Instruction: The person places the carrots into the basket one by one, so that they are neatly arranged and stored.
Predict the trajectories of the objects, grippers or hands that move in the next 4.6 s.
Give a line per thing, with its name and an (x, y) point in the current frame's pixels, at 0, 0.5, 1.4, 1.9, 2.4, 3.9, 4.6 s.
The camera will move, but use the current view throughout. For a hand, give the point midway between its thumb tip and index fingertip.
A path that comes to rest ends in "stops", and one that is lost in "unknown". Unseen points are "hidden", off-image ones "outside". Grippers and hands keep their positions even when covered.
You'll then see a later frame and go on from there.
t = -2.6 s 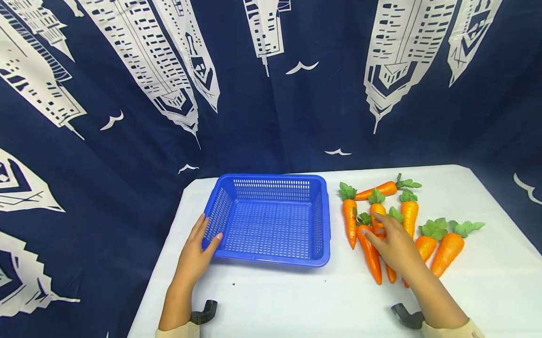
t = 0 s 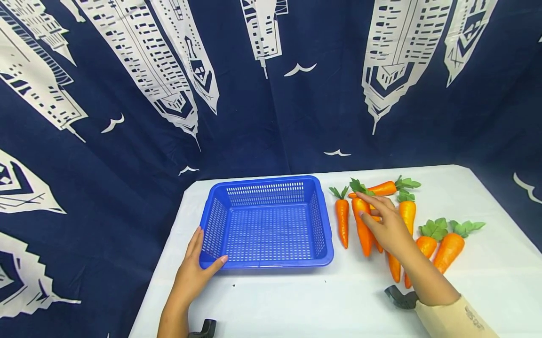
orange toy carrot with green leaves: (363, 223) (342, 209) (297, 195) (278, 195) (268, 204) (269, 235) (272, 234)
right hand: (364, 202) (348, 188) (304, 178) (284, 180) (271, 189) (271, 220) (271, 188)

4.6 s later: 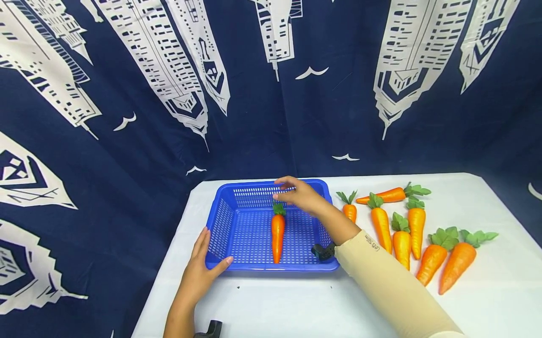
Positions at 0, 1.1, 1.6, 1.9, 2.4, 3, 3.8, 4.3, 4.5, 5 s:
orange toy carrot with dark leaves: (350, 222) (350, 222) (350, 222) (350, 222) (349, 227) (347, 225) (345, 208) (334, 197) (327, 195) (310, 192)
right hand: (279, 190) (343, 171) (355, 185) (355, 195) (352, 205) (352, 207) (352, 186) (342, 175) (334, 173) (316, 170)

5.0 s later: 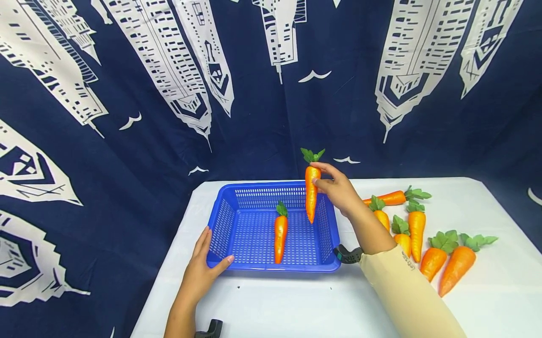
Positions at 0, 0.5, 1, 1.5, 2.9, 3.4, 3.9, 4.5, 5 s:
orange toy carrot with dark leaves: (312, 192) (295, 201) (290, 212) (287, 223) (287, 237) stops
right hand: (318, 172) (300, 182) (292, 196) (290, 207) (287, 215) (290, 195) (306, 174) (336, 164) (363, 169)

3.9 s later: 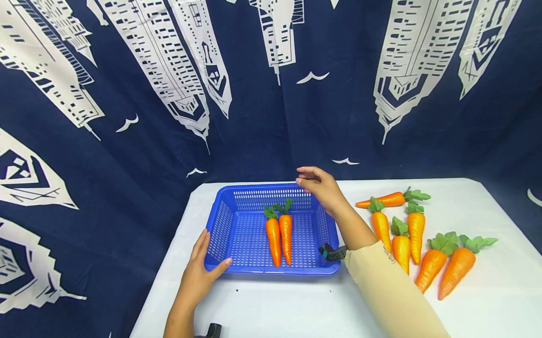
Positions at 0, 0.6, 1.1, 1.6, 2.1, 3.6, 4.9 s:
light orange toy carrot with green leaves: (382, 234) (382, 234) (382, 234) (382, 234) (382, 236) (377, 233) (336, 204)
right hand: (304, 175) (335, 166) (362, 170) (378, 184) (380, 203) (379, 214) (342, 181)

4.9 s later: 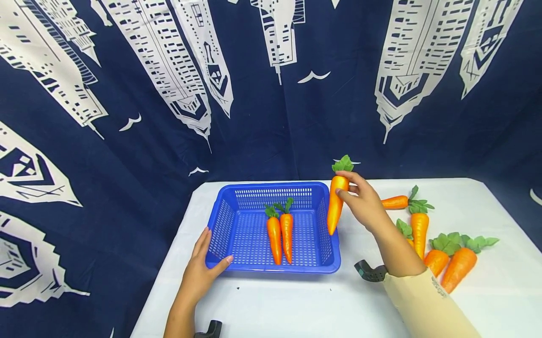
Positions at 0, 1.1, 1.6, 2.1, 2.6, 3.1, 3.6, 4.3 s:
light orange toy carrot with green leaves: (336, 203) (291, 202) (281, 212) (283, 227) (282, 238) stops
right hand: (343, 181) (295, 182) (285, 197) (285, 211) (287, 221) (288, 217) (289, 197) (320, 171)

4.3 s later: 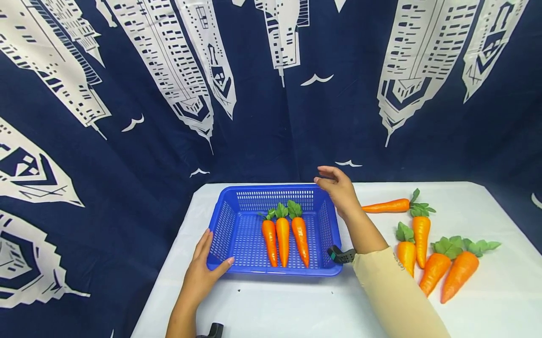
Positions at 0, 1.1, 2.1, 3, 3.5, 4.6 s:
orange toy carrot with green leaves: (388, 207) (388, 207) (393, 218) (377, 211) (368, 198) (323, 194)
right hand: (323, 173) (386, 182) (397, 194) (384, 197) (375, 183) (327, 176)

